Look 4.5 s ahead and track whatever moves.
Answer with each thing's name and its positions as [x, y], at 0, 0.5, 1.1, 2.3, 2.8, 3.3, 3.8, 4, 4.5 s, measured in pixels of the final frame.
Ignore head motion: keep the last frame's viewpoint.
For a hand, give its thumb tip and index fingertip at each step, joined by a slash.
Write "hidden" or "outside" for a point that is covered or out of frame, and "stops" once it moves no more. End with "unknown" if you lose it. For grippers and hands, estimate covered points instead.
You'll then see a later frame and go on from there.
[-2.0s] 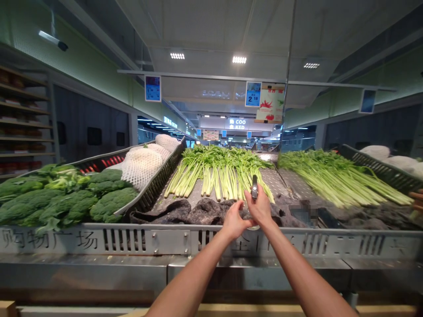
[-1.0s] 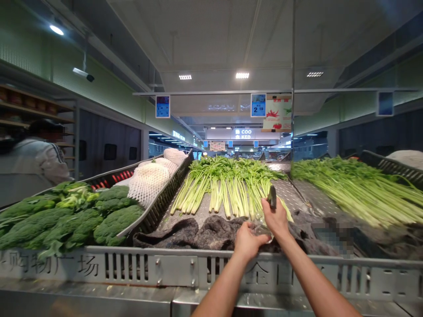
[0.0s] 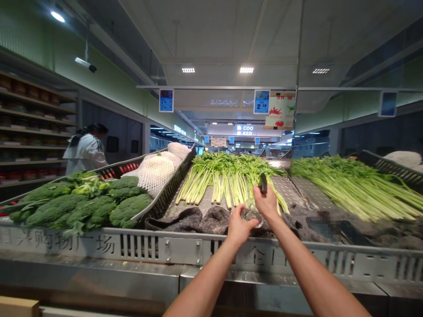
clear spray bottle with black nozzle: [257, 204] [248, 204] [237, 205] [223, 202] [212, 197] [202, 201] [211, 196] [216, 190] [227, 194]
left hand: [258, 221]/[245, 206] [252, 223]/[238, 206] [242, 223]/[231, 209] [227, 219]/[218, 208] [218, 215]/[207, 204] [208, 217]/[196, 211] [218, 213]/[206, 204] [224, 208]/[211, 199] [236, 212]/[223, 204]
right hand: [255, 186]/[257, 187] [245, 187]/[247, 187] [234, 187]/[236, 189] [220, 185]/[223, 185] [206, 184]/[211, 181] [195, 184]/[199, 184] [204, 179]/[209, 177] [209, 174]/[214, 172] [222, 178]/[227, 177]

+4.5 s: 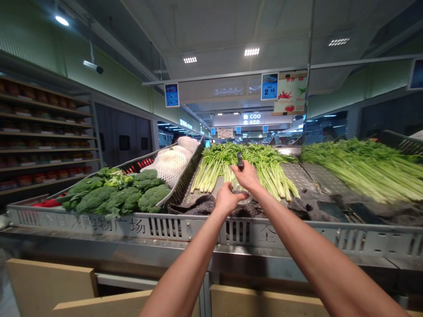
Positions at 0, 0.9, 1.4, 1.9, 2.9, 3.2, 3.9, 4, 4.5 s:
clear spray bottle with black nozzle: [239, 180] [263, 183] [273, 188] [293, 191] [305, 196] [303, 193] [284, 189] [279, 188] [263, 189]
left hand: [248, 196]/[235, 190] [274, 199]/[257, 189] [284, 205]/[264, 192] [304, 209]/[279, 194] [316, 215]/[291, 199] [314, 212]/[289, 196] [295, 207]/[273, 191] [290, 206]/[271, 192] [269, 205]/[257, 194]
right hand: [233, 166]/[237, 165] [256, 168]/[260, 169] [265, 173]/[269, 175] [284, 175]/[287, 178] [296, 177]/[299, 181] [294, 175]/[298, 178] [276, 171]/[280, 173] [272, 171]/[276, 172] [257, 172]/[260, 172]

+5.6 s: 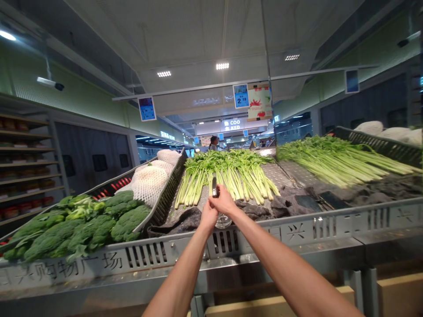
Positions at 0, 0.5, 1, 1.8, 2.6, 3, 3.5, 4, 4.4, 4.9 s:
clear spray bottle with black nozzle: [219, 207] [218, 205] [216, 209] [203, 202] [200, 207] [200, 207] [204, 205] [206, 202] [212, 201] [219, 203]
right hand: [211, 197]/[213, 189] [221, 198]/[220, 191] [223, 208]/[219, 204] [214, 204]/[212, 197] [205, 221]/[208, 202] [205, 223]/[207, 203] [206, 221]/[210, 201] [209, 218]/[213, 200] [215, 216]/[221, 197] [222, 218]/[226, 200]

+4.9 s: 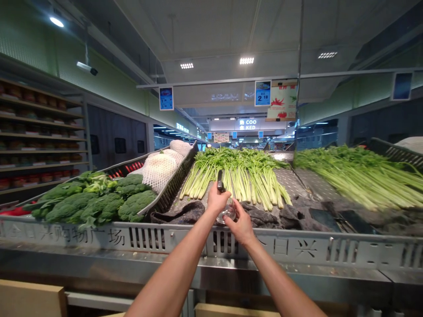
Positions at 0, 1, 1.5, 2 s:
clear spray bottle with black nozzle: [224, 201] [225, 202] [229, 198] [234, 201]
left hand: [228, 193]/[225, 190] [229, 194]/[227, 188] [233, 192]/[231, 184] [238, 194]/[236, 187]
right hand: [226, 217]/[232, 199] [226, 218]/[232, 199] [230, 215]/[236, 197] [236, 218]/[242, 199]

